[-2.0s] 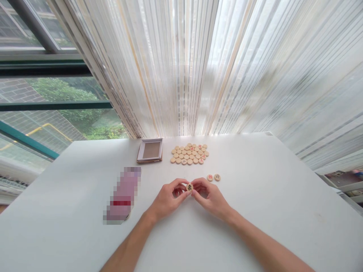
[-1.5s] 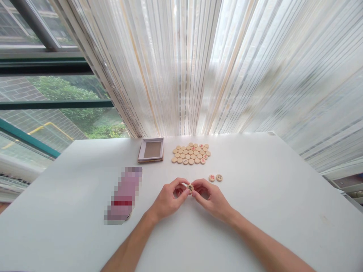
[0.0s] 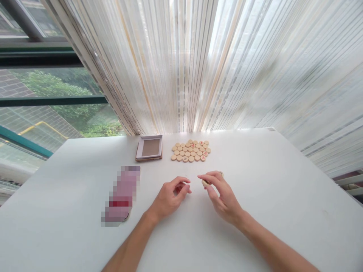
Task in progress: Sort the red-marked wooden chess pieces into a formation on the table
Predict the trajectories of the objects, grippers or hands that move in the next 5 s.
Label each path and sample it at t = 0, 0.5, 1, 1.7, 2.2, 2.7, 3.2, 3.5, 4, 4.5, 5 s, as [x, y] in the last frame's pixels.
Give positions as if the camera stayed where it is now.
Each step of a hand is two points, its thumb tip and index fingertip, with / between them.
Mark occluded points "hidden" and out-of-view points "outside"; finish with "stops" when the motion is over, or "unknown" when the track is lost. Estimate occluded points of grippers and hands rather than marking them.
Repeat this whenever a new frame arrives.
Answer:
black-marked wooden chess piece: [204, 184] [216, 163] [213, 167] [212, 166] stops
right hand: [208, 185]/[198, 178] [218, 164]/[213, 162] [217, 170]/[213, 168] [217, 170]/[213, 168] [215, 168]/[210, 166] [222, 168]/[211, 166] [221, 170]/[210, 168] [221, 169]/[210, 168] [214, 174]/[210, 168] [215, 172]/[211, 168] [220, 165]/[215, 165]

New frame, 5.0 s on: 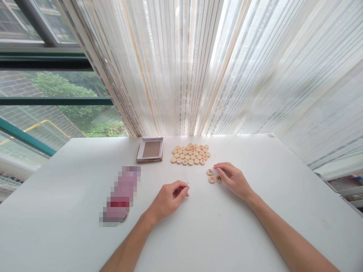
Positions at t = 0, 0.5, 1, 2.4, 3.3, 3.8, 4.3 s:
left hand: [188, 189]/[190, 192] [187, 187]/[189, 190] [186, 187]/[188, 190] [192, 157]/[191, 146] [184, 160]/[187, 155] [182, 168]/[183, 159] [177, 166]/[181, 162]
right hand: [219, 169]/[214, 169] [216, 173]/[210, 172] [216, 172]/[210, 172] [194, 161]/[191, 144] [208, 141]/[202, 138] [208, 144]/[200, 142] [209, 152]/[198, 151]

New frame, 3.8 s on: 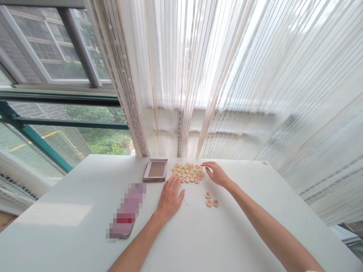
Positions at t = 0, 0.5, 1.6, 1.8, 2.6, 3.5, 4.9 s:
red-marked wooden chess piece: [201, 175] [200, 177] [203, 182] [204, 183] [191, 203] [190, 206] [190, 207]
left hand: [183, 189]/[184, 180] [178, 187]/[182, 184] [180, 189]/[182, 187] [180, 189]/[182, 187] [191, 202]/[190, 200] [189, 208]/[190, 205] [189, 211]/[190, 205]
right hand: [206, 168]/[200, 166] [207, 175]/[197, 174] [207, 186]/[206, 184] [204, 184]/[206, 183] [191, 208]/[188, 201] [192, 208]/[190, 204] [194, 206]/[190, 204]

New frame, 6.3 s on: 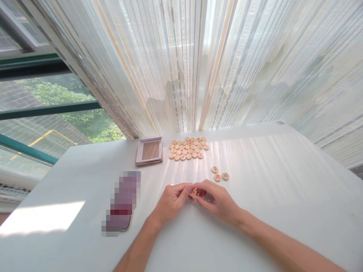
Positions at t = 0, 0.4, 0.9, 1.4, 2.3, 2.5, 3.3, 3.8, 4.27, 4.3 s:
red-marked wooden chess piece: [193, 192] [195, 185] [195, 187] [198, 189] [195, 186] [194, 186] [193, 193] [194, 188] stops
left hand: [193, 186]/[201, 189] [194, 192]/[195, 178] [195, 191]/[194, 184] [197, 196]/[198, 187] [194, 192]/[196, 182] [193, 189]/[194, 182] [195, 189]/[192, 189] [192, 189]/[193, 184] [195, 191]/[194, 183] [195, 191]/[194, 184]
right hand: [197, 197]/[191, 190] [198, 191]/[193, 182] [201, 188]/[195, 186] [196, 193]/[200, 190] [200, 190]/[196, 185] [199, 190]/[195, 186] [197, 196]/[193, 192] [199, 191]/[194, 186] [201, 187]/[194, 185] [202, 186]/[194, 185]

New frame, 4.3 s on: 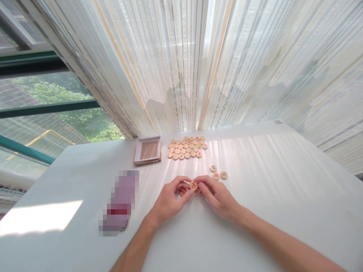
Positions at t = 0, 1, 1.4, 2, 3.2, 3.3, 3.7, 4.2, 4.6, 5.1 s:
red-marked wooden chess piece: [193, 185] [194, 188] [192, 188] [192, 192] [207, 178] stops
right hand: [200, 185]/[193, 184] [199, 186]/[196, 188] [196, 194]/[192, 188] [196, 198]/[191, 188] [209, 180]/[210, 182] [209, 181]/[210, 182] [209, 181]/[209, 181] [210, 153]/[204, 148] [196, 137]/[193, 138] [187, 143]/[187, 139]

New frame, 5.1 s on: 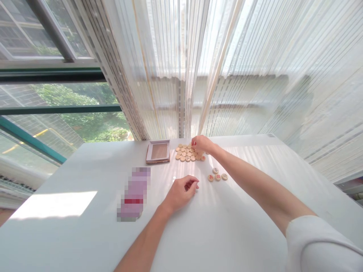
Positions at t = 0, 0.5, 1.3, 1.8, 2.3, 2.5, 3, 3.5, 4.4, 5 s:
red-marked wooden chess piece: [193, 146] [196, 155] [202, 178] [199, 195] [199, 195] [199, 195] [197, 196] [203, 187] stops
left hand: [197, 183]/[199, 184] [197, 183]/[199, 184] [193, 176]/[194, 174] [192, 174]/[194, 169] [207, 157]/[207, 147] [206, 156]/[205, 145] [193, 176]/[193, 181] [199, 184]/[198, 183] [202, 189]/[201, 184] [202, 191]/[202, 184]

